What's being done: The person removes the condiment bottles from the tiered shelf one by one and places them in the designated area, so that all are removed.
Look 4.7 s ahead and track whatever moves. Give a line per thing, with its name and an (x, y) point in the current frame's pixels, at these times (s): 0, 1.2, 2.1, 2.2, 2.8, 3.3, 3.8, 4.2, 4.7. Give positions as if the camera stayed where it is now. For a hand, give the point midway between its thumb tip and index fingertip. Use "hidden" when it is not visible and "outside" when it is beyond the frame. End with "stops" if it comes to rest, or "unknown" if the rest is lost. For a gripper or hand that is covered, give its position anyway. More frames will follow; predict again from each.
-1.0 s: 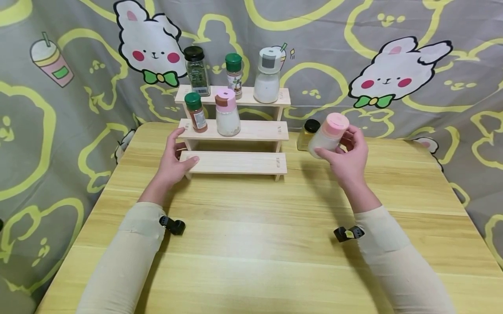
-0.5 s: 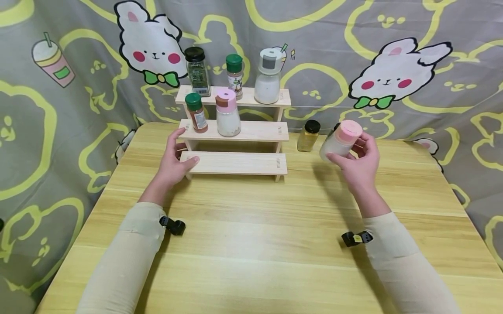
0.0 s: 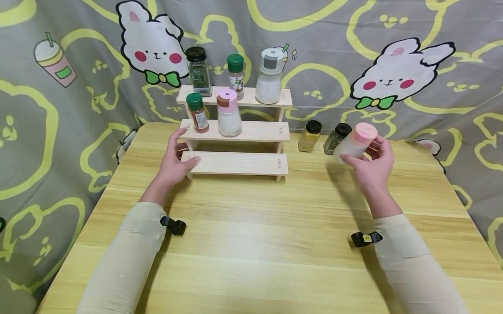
salt shaker with peach-pink cap: (354, 144) (370, 141) (370, 137) (370, 138) (369, 141) stops
right hand: (357, 144) (373, 141) (373, 137) (373, 137) (371, 140) stops

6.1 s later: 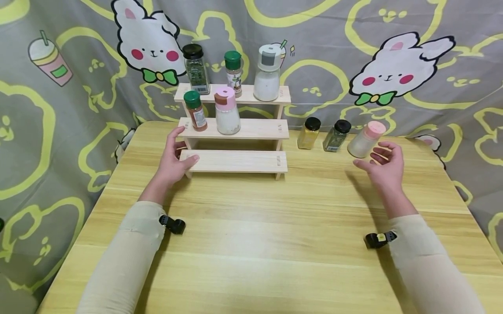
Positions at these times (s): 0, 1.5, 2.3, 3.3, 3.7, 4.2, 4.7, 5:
right hand: (369, 152) (329, 151) (302, 142) (269, 123) (257, 117) (241, 112) (230, 109) (226, 109)

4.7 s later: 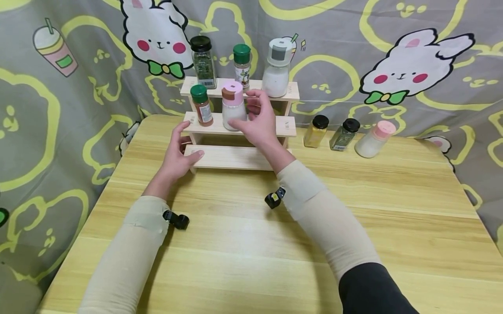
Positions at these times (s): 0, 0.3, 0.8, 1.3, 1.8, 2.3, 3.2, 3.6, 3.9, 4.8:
glass dispenser with lilac and brown cap: (233, 106) (234, 106) (233, 106) (234, 106) (234, 106) (239, 108) (271, 113) (287, 115) (299, 118) (317, 129)
right hand: (237, 105) (233, 105) (232, 104) (233, 104) (233, 104) (238, 107) (270, 113) (287, 116) (299, 118) (318, 129)

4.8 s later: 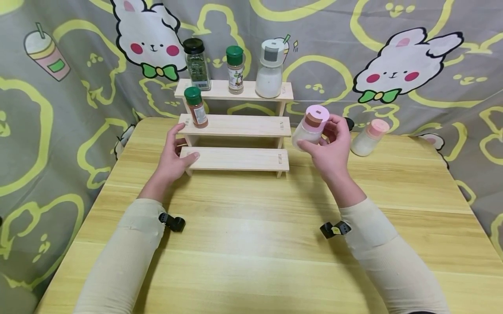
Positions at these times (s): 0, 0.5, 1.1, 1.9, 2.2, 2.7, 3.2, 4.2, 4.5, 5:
glass dispenser with lilac and brown cap: (310, 128) (314, 137) (316, 145) (314, 151) (313, 153) (312, 155) (312, 157) (310, 157) (307, 154) (307, 154)
right hand: (311, 128) (315, 136) (317, 144) (316, 151) (315, 153) (314, 155) (314, 157) (315, 153) (316, 148) (320, 137)

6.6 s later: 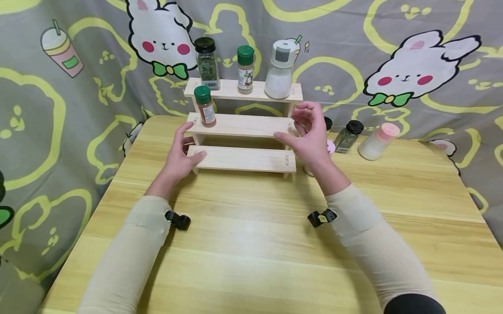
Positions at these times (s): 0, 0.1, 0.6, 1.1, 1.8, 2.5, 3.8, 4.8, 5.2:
red spice bottle with green cap: (206, 106) (206, 106) (206, 106) (206, 106) (206, 106) (206, 106) (206, 105) (210, 105) (218, 106)
right hand: (287, 120) (283, 119) (265, 117) (247, 113) (224, 108) (207, 103) (204, 101) (207, 101) (216, 102)

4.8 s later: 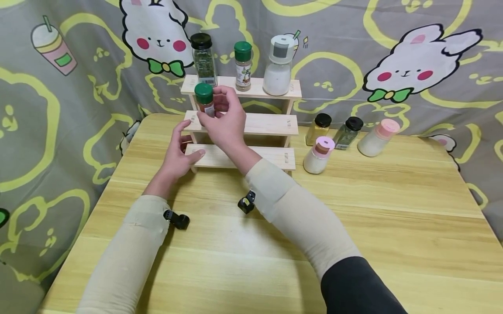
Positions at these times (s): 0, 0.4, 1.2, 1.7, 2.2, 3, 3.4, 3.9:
red spice bottle with green cap: (207, 103) (216, 103) (238, 98) (257, 97) (278, 100) (316, 103) (336, 104) (353, 107)
right hand: (204, 99) (213, 100) (236, 95) (257, 95) (278, 97) (316, 101) (335, 102) (353, 104)

